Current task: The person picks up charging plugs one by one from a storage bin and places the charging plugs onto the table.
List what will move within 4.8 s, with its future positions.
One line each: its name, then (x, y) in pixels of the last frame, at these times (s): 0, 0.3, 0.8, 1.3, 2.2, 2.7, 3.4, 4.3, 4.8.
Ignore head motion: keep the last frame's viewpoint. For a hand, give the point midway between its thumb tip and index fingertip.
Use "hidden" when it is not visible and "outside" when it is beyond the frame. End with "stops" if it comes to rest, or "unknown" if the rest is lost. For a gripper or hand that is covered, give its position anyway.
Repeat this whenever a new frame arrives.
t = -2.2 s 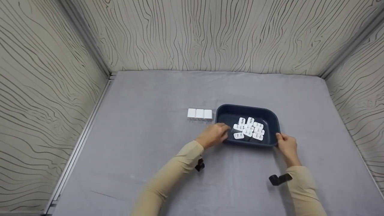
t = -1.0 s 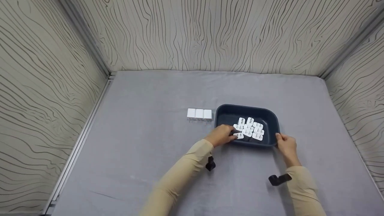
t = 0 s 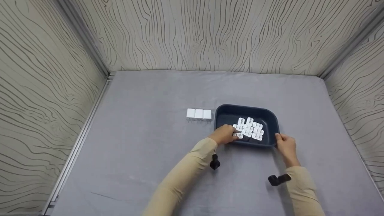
white charging plug: (239, 136) (237, 135) (235, 133) (235, 132) (234, 132) (232, 130) (227, 125) (220, 117) (214, 112)
left hand: (242, 142) (239, 142) (236, 141) (236, 141) (236, 140) (235, 137) (232, 132) (224, 122) (219, 118)

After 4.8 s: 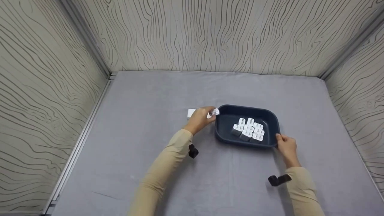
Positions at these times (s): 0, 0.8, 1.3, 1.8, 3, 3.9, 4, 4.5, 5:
white charging plug: (215, 112) (201, 111) (195, 111) (190, 111) (185, 112) stops
left hand: (219, 118) (206, 117) (199, 116) (194, 116) (189, 119) (188, 123) (188, 123) (191, 123) (196, 123)

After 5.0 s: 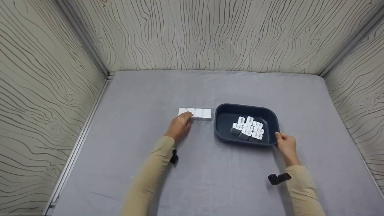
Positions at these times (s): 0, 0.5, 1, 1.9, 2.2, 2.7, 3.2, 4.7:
left hand: (195, 122) (205, 124) (213, 126) (228, 131) (232, 131) (236, 131) (238, 130) (242, 133)

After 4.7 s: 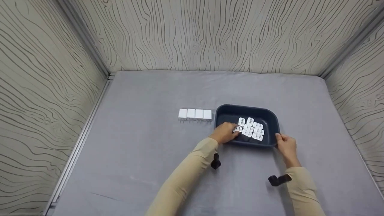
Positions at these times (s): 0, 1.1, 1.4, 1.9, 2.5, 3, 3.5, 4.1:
white charging plug: (238, 129) (236, 129) (235, 128) (235, 126) (234, 126) (232, 125) (228, 120) (222, 117)
left hand: (243, 134) (241, 134) (239, 134) (239, 132) (239, 131) (237, 130) (233, 125) (227, 122)

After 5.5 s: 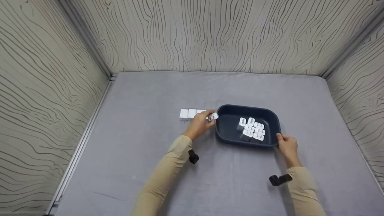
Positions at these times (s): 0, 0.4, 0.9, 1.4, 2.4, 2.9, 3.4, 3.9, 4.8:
white charging plug: (213, 116) (211, 117) (203, 117) (197, 115) (185, 114) (180, 113) stops
left hand: (219, 121) (217, 121) (208, 122) (203, 121) (190, 119) (184, 118) (182, 118) stops

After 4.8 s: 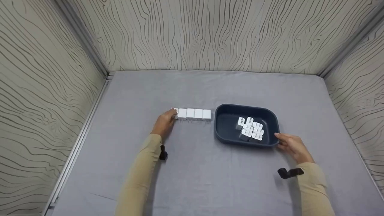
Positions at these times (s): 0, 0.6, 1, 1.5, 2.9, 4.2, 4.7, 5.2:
left hand: (180, 121) (180, 122) (182, 123) (189, 123) (215, 129) (237, 131) (242, 129) (244, 127)

